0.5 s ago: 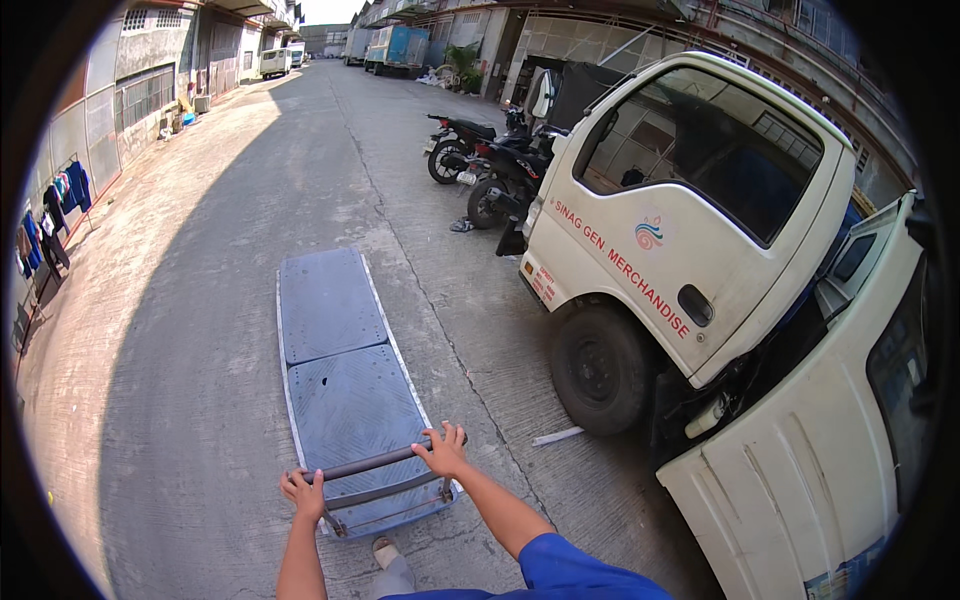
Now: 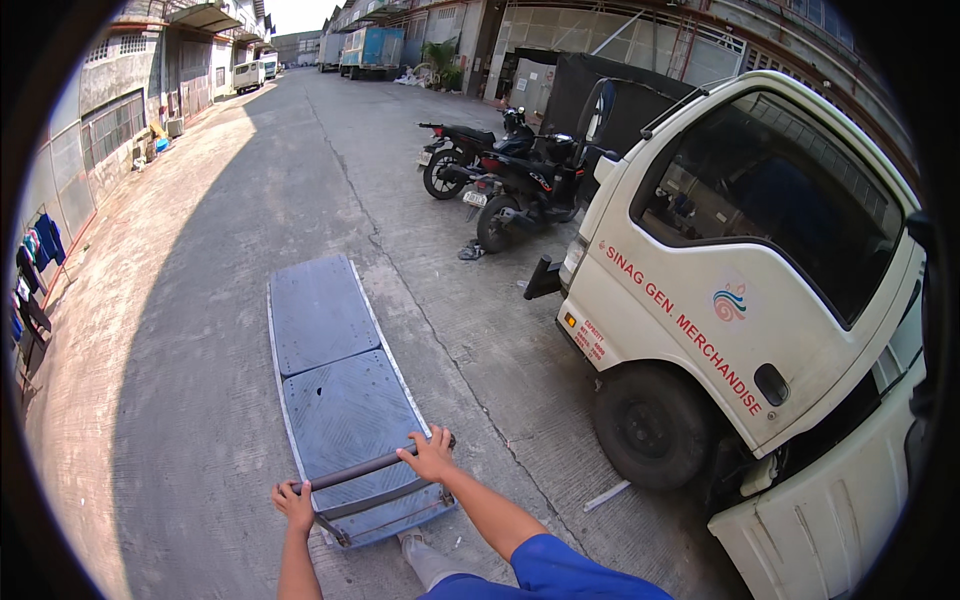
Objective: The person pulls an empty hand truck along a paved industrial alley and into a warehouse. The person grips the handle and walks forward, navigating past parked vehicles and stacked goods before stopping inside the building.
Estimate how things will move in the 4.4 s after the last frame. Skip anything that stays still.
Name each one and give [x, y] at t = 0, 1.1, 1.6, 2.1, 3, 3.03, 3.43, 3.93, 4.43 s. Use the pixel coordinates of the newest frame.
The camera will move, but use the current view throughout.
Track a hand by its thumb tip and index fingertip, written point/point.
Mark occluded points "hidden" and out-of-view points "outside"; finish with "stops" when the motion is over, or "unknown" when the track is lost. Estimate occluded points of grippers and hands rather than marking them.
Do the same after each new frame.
blue flatbed hand truck: [341, 388] [297, 214] [296, 181] [294, 159] [294, 137] [294, 136] [294, 127] [294, 119] [294, 114]
left hand: [307, 489]/[293, 486] [276, 255]/[267, 259] [279, 209]/[270, 211] [279, 179]/[271, 182] [286, 154]/[280, 153] [286, 152]/[280, 152] [285, 140]/[280, 141] [282, 131]/[279, 132] [281, 124]/[279, 126]
right hand: [399, 456]/[412, 438] [327, 239]/[337, 236] [319, 197]/[327, 196] [310, 170]/[317, 172] [310, 142]/[316, 143] [310, 141]/[316, 142] [307, 132]/[313, 133] [304, 123]/[309, 123] [301, 117]/[306, 118]

